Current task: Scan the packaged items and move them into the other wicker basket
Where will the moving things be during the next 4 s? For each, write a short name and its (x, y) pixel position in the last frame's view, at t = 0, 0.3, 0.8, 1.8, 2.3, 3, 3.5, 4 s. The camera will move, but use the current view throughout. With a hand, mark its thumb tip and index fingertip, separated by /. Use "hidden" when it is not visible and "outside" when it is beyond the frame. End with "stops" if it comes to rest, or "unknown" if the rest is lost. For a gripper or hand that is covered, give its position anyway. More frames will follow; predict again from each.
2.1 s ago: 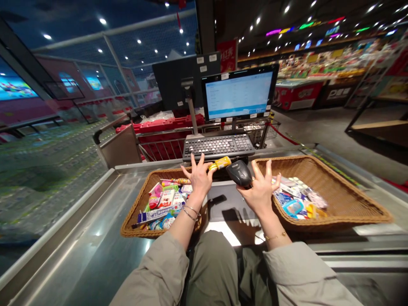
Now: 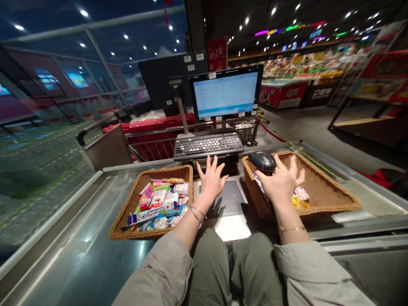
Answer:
black handheld barcode scanner: (262, 162) (235, 166) (221, 172) (222, 174) (221, 174) (214, 178) stops
orange patterned candy tube: (174, 180) (174, 180) (174, 180) (175, 179) (175, 178) (189, 168) (196, 168) (197, 167)
left hand: (226, 175)/(224, 165) (191, 176)/(190, 168) (170, 180)/(173, 180) (172, 182)/(175, 183) (174, 180)/(172, 181) (190, 170)/(189, 171) (196, 171)/(195, 174) (196, 171)/(196, 173)
right hand: (257, 168)/(263, 163) (232, 172)/(236, 170) (219, 179)/(223, 178) (220, 182)/(224, 181) (220, 183)/(223, 182) (216, 187)/(218, 184) stops

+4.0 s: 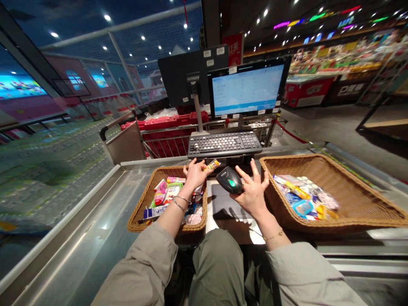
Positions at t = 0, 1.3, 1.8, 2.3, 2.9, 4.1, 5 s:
black handheld barcode scanner: (229, 179) (317, 173) (352, 180) (306, 172) (262, 164) (247, 172) (248, 173)
orange patterned candy tube: (212, 166) (270, 176) (298, 189) stops
white and red chocolate box: (171, 193) (171, 193) (171, 193) (171, 193) (171, 193) hidden (183, 187)
left hand: (212, 170)/(211, 172) (263, 173)/(268, 170) (277, 174)/(294, 164) (258, 179)/(263, 166) (203, 173)/(206, 166) (178, 202)/(185, 191) (185, 192)/(184, 175)
right hand: (233, 188)/(233, 185) (307, 179)/(330, 168) (338, 185)/(369, 178) unknown

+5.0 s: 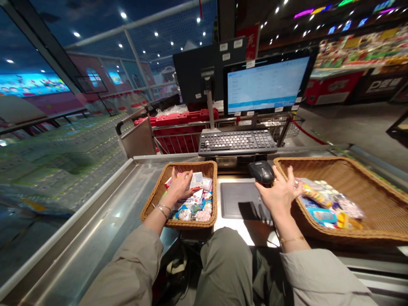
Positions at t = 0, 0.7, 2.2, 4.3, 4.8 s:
black handheld barcode scanner: (261, 173) (261, 174) (257, 175) outside (377, 177)
white and red chocolate box: (193, 183) (199, 169) (235, 154) (314, 175) (333, 198)
left hand: (195, 188)/(194, 172) (190, 178)/(195, 163) (230, 168)/(227, 149) (304, 179)/(320, 165) (309, 186)/(309, 168)
right hand: (257, 179)/(263, 174) (257, 180)/(262, 178) (257, 184)/(260, 182) (388, 190)/outside unknown

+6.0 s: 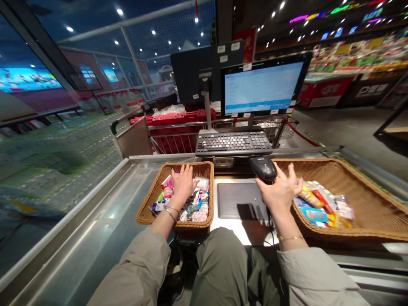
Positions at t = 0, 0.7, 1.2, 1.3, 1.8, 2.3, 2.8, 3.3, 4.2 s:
black handheld barcode scanner: (263, 169) (264, 173) (264, 173) (263, 173) (263, 173) (263, 173) (260, 174) (254, 175) (251, 177)
white and red chocolate box: hidden hidden hidden hidden (187, 190) (192, 179) (201, 166) (221, 166) (227, 167)
left hand: (195, 179)/(194, 167) (202, 193)/(193, 187) (200, 187)/(197, 174) (199, 188)/(197, 173) (186, 201)/(185, 184) (190, 188)/(190, 170) (197, 175)/(197, 157) (216, 176)/(218, 157) (223, 178)/(224, 158)
right hand: (257, 175)/(266, 167) (258, 178)/(267, 169) (259, 179)/(269, 169) (259, 178)/(269, 169) (258, 179)/(268, 169) (258, 180)/(267, 169) (256, 181)/(261, 177) (253, 183)/(257, 183) (252, 186)/(254, 184)

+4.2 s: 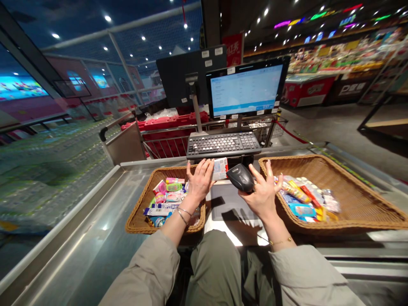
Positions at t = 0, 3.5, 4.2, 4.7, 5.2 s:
black handheld barcode scanner: (240, 178) (307, 164) (249, 170) (249, 172) (249, 173)
white and red chocolate box: (219, 169) hidden (320, 213) stops
white and blue candy stick pack: hidden (178, 198) hidden hidden (184, 186)
left hand: (214, 180)/(214, 161) (233, 181)/(230, 164) (184, 197)/(186, 191) (179, 207)/(178, 205) (176, 189)/(176, 191)
right hand: (241, 186)/(243, 185) (296, 171)/(314, 160) (244, 177)/(254, 166) stops

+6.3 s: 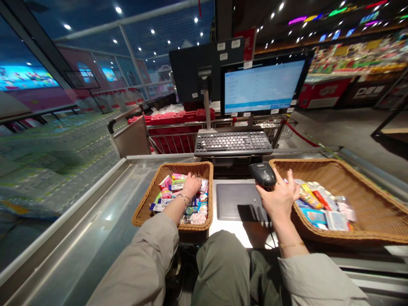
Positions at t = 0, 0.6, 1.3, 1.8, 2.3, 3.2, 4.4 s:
black handheld barcode scanner: (263, 175) (261, 175) (264, 175) (263, 176) (263, 176) (257, 177) (253, 179)
white and blue candy stick pack: hidden hidden (195, 187) (194, 188) (195, 179) (211, 159) (234, 159)
left hand: (199, 184)/(200, 185) (182, 191)/(187, 191) (188, 193)/(182, 190) (185, 196)/(183, 191) (185, 182)/(187, 180) (200, 167)/(201, 162) (223, 166)/(222, 158)
right hand: (257, 181)/(268, 170) (256, 182)/(264, 172) (259, 182)/(269, 171) (259, 182)/(268, 171) (259, 183)/(267, 174) (256, 185)/(260, 184) (252, 187)/(255, 187)

